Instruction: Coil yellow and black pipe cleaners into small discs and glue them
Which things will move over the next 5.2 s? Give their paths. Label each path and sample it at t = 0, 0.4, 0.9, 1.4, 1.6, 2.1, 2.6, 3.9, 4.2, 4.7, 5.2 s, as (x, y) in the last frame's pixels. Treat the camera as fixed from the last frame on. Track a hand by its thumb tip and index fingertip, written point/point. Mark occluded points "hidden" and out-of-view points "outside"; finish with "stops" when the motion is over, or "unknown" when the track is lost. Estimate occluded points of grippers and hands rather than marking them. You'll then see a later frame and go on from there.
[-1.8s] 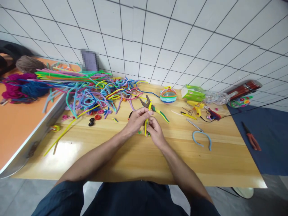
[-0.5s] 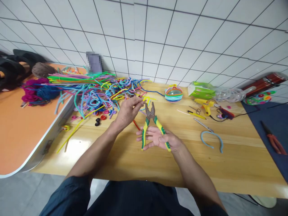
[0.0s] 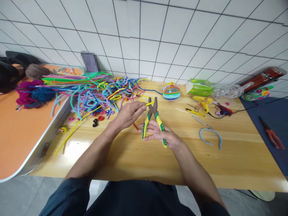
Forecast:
yellow and green pliers: (153, 118) (152, 119) (150, 120) (150, 120) (150, 121) (148, 122) (148, 121) (150, 118) (152, 118) (152, 119) (152, 116)
yellow pipe cleaner: (149, 104) (148, 104) (147, 102) (147, 105) (147, 108) (144, 109) (145, 112) (145, 110) (147, 109) (145, 107) (146, 106)
left hand: (145, 107)/(147, 109) (148, 107)/(144, 111) (148, 107)/(140, 114) (146, 107)/(141, 115) (146, 108)/(141, 116) (144, 110)/(137, 116) (145, 112)/(136, 117) (146, 110)/(142, 116) (148, 109)/(142, 114) (146, 105)/(142, 111) (145, 106)/(142, 111)
right hand: (153, 137)/(143, 124) (152, 139)/(142, 125) (151, 140)/(141, 125) (154, 143)/(140, 128) (153, 143)/(139, 128) (153, 145)/(138, 130) (150, 144)/(140, 131) (145, 128)/(144, 127) (148, 129)/(147, 126) (149, 133)/(147, 126) (153, 129)/(149, 126)

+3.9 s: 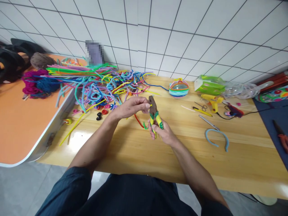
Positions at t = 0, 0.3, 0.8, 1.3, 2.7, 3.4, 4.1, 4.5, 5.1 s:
yellow and green pliers: (155, 115) (158, 115) (157, 116) (157, 113) (157, 110) stops
yellow pipe cleaner: (150, 106) (153, 105) (151, 103) (151, 102) (159, 115) (165, 114) (159, 106) (160, 102) (158, 107)
left hand: (153, 107)/(147, 112) (155, 105)/(147, 110) (153, 101)/(147, 107) (150, 102)/(147, 107) (157, 114)/(151, 118) (139, 104)/(139, 101) (158, 107)/(154, 109) (161, 97)/(157, 102) (161, 108)/(154, 109)
right hand: (150, 125)/(149, 123) (153, 126)/(152, 123) (154, 130)/(151, 123) (158, 126)/(154, 123) (161, 115)/(162, 118) (167, 114)/(162, 114) (162, 107)/(160, 108) (161, 104)/(160, 105) (163, 108)/(161, 111)

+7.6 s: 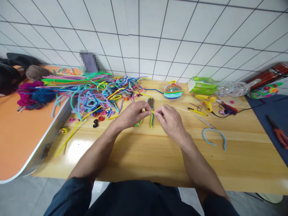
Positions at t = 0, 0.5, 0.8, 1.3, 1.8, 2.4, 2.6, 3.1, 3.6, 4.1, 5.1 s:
yellow pipe cleaner: (153, 112) (154, 109) (153, 111) (155, 109) (155, 113) (155, 111) (156, 115) (159, 117) (158, 119) (155, 114) (154, 111)
left hand: (155, 112)/(148, 113) (156, 105)/(151, 109) (155, 110)/(150, 111) (157, 106)/(153, 109) (157, 112)/(152, 114) (157, 111)/(152, 111) (157, 112)/(151, 112) (158, 111)/(155, 111) (157, 106)/(153, 110) (155, 113)/(152, 114) (157, 112)/(152, 112)

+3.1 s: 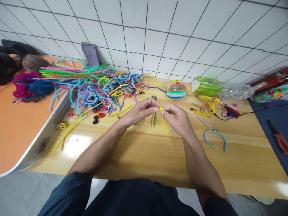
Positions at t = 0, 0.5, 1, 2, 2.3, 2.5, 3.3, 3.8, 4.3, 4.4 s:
yellow pipe cleaner: (162, 117) (161, 118) (158, 113) (158, 110) (163, 120) (166, 120) (162, 120) (166, 128) (159, 122) (159, 122)
left hand: (163, 110)/(159, 110) (162, 105)/(157, 109) (158, 113)/(155, 113) (162, 111)/(155, 111) (160, 103)/(157, 107) (161, 107)/(158, 107) (161, 104)/(157, 109) (160, 115)/(158, 115) (162, 105)/(157, 109) (161, 104)/(157, 109)
right hand: (161, 112)/(163, 116) (159, 111)/(161, 115) (159, 114)/(160, 117) (158, 112)/(160, 115) (157, 109)/(160, 113) (158, 111)/(162, 115) (158, 111)/(161, 115) (157, 118)/(162, 121) (156, 110)/(160, 116) (156, 110)/(160, 115)

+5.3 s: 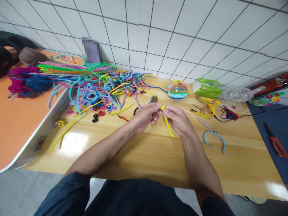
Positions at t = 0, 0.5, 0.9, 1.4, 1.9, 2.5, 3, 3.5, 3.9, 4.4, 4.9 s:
yellow pipe cleaner: (167, 122) (165, 122) (173, 123) (163, 122) (171, 125) (171, 125) (165, 121) (167, 123) (169, 122) (162, 122) (170, 124)
left hand: (166, 105)/(160, 111) (167, 109)/(160, 111) (165, 109)/(161, 111) (165, 106)/(159, 110) (168, 112)/(160, 112) (167, 115)/(160, 113) (164, 106)/(159, 109) (167, 111)/(159, 112) (166, 106)/(160, 111) (166, 106)/(159, 111) (166, 112)/(161, 113)

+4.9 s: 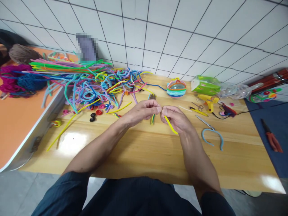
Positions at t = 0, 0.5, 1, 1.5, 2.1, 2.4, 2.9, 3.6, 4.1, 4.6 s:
yellow pipe cleaner: (168, 122) (162, 119) (163, 119) (168, 118) (163, 117) (167, 120) (159, 117) (159, 116) (165, 119) (167, 116)
left hand: (164, 109)/(159, 111) (164, 103)/(157, 110) (165, 106)/(157, 110) (167, 110)/(159, 111) (164, 104)/(159, 108) (167, 109)/(160, 110) (163, 103)/(157, 108) (164, 103)/(157, 109) (167, 109)/(158, 110) (166, 106)/(160, 111)

